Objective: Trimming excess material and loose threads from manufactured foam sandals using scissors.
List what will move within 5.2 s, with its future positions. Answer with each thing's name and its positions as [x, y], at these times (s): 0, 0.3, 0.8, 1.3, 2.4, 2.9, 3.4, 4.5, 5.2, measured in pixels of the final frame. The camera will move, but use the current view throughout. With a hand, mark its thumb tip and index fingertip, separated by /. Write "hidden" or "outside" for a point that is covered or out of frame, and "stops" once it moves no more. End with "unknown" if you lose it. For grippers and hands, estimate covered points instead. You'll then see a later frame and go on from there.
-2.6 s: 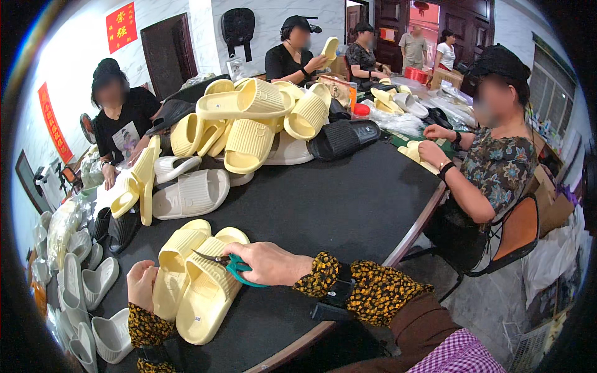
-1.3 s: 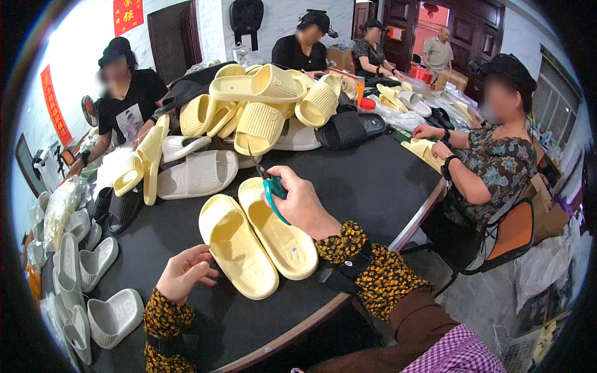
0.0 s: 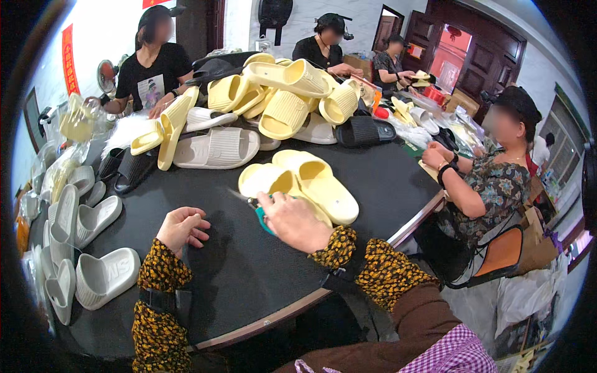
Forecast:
teal-handled scissors: [260, 212] [296, 192] [303, 181] [258, 200] [252, 187] [248, 191] [244, 195] [249, 187] [246, 195]
pair of yellow foam sandals: [300, 188] [310, 176] [304, 180] [379, 161] stops
pair of light grey foam sandals: [90, 256] [90, 256] [90, 256] [90, 256] [168, 234] [178, 234] [185, 229] [167, 242] [174, 240]
left hand: [198, 215]/[202, 214] [205, 214]/[209, 213] [209, 212]/[212, 211] [97, 230]/[93, 219] [191, 236]/[166, 214] [193, 249]/[180, 220] [198, 241]/[197, 220] [164, 221]/[154, 219] [163, 221]/[156, 228]
right hand: [271, 216]/[267, 197] [302, 193]/[299, 178] [308, 188]/[303, 168] [259, 215]/[252, 190] [243, 198]/[242, 175] [240, 201]/[239, 177] [237, 204]/[237, 183] [241, 197]/[243, 175] [240, 205]/[242, 180]

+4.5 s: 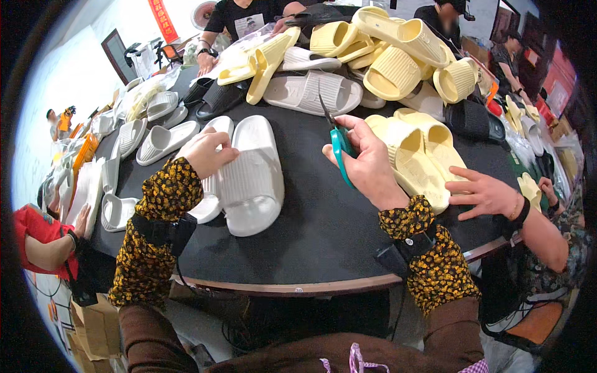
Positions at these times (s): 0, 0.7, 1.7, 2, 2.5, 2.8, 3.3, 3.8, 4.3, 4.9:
teal-handled scissors: [338, 140] [332, 148] [335, 143] [323, 158] [309, 176] [310, 175] [312, 175] [313, 171] [317, 168] [324, 154]
pair of light grey foam sandals: [233, 175] [243, 174] [271, 147] [238, 131] [239, 128] [244, 128] [244, 129] [248, 128] [255, 125] [274, 133]
left hand: [237, 154]/[227, 149] [237, 153]/[228, 159] [251, 148]/[255, 128] [227, 140]/[225, 117] [224, 144]/[218, 116] [230, 144]/[221, 116] [231, 144]/[221, 116] [238, 152]/[227, 118] [243, 156]/[232, 119] [255, 168]/[253, 132]
right hand: [326, 149]/[335, 125] [322, 157]/[332, 130] [329, 152]/[337, 131] [314, 173]/[323, 146] [308, 192]/[313, 165] [309, 188]/[314, 162] [311, 186]/[315, 162] [310, 185]/[317, 156] [316, 179]/[322, 154] [318, 168]/[329, 137]

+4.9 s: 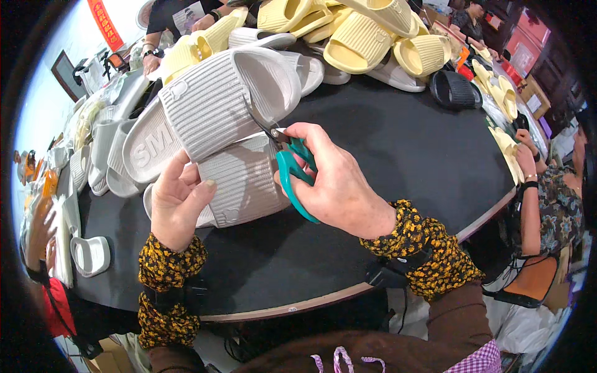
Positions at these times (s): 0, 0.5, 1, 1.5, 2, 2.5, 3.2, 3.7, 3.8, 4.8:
teal-handled scissors: [287, 154] [295, 143] [312, 136] [315, 131] [287, 159] [280, 151] [385, 98] [319, 146] [316, 150] [306, 155]
pair of light grey foam sandals: [222, 140] [226, 140] [228, 142] [229, 139] [220, 138] [226, 144] [395, 126] [386, 126] stops
left hand: [209, 186]/[198, 141] [212, 189]/[203, 141] [224, 189]/[221, 142] [227, 187]/[228, 143] [219, 183]/[210, 138] [218, 167]/[217, 132] [367, 102]/[373, 91] [237, 139]/[242, 130] [216, 143]/[221, 133] [156, 137]/[152, 122]
right hand: [284, 173]/[292, 132] [295, 156]/[302, 122] [299, 150]/[308, 116] [300, 145]/[311, 111] [284, 174]/[285, 135] [276, 168]/[284, 125] [359, 110]/[385, 69] [302, 160]/[313, 122] [301, 164]/[309, 127] [298, 169]/[301, 144]

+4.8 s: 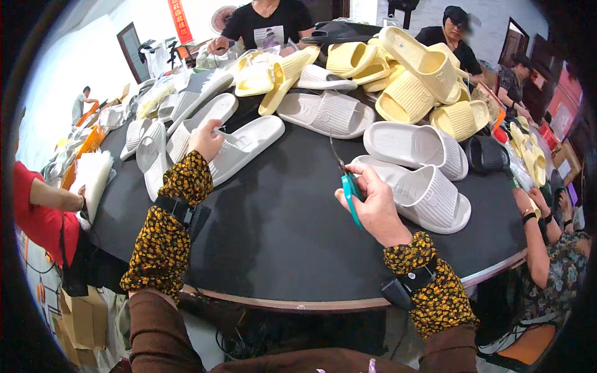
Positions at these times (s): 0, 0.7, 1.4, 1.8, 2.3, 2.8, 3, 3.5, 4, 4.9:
teal-handled scissors: [348, 182] [350, 179] [348, 178] [340, 183] [327, 193] [333, 194] [335, 194] [341, 195] [341, 193] [348, 184]
pair of yellow foam sandals: [273, 76] [273, 76] [287, 71] [295, 67] [389, 50] [454, 186] [446, 189] [431, 181] stops
pair of light grey foam sandals: [224, 140] [224, 140] [224, 140] [224, 140] [224, 140] [224, 140] [224, 140] [224, 140] [218, 143] [236, 157]
left hand: [220, 135]/[219, 121] [246, 116]/[245, 100] [261, 81]/[270, 66] [262, 43]/[272, 26] outside [449, 178]/[464, 156] [427, 186]/[447, 158] [330, 174]/[339, 147] [199, 150]/[192, 136] [238, 163]/[235, 150]
right hand: [339, 192]/[346, 173] [340, 188]/[348, 170] [339, 183]/[348, 170] [333, 183]/[332, 178] [321, 202]/[321, 194] [325, 184]/[322, 183] [324, 188]/[323, 179] [330, 198]/[331, 187] [334, 203]/[336, 191] [339, 193]/[341, 179]

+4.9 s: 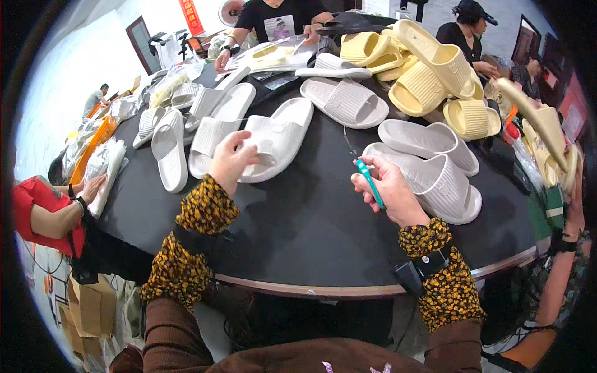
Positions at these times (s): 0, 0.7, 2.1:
pair of light grey foam sandals: [252, 142] [285, 154] [285, 154]
pair of light grey foam sandals: [184, 131] [190, 120] [262, 101]
left hand: [254, 147]/[251, 136] [189, 134]/[184, 120] [245, 100]/[248, 77]
right hand: [354, 178]/[355, 165] [357, 171]/[359, 159] [361, 169]/[364, 153]

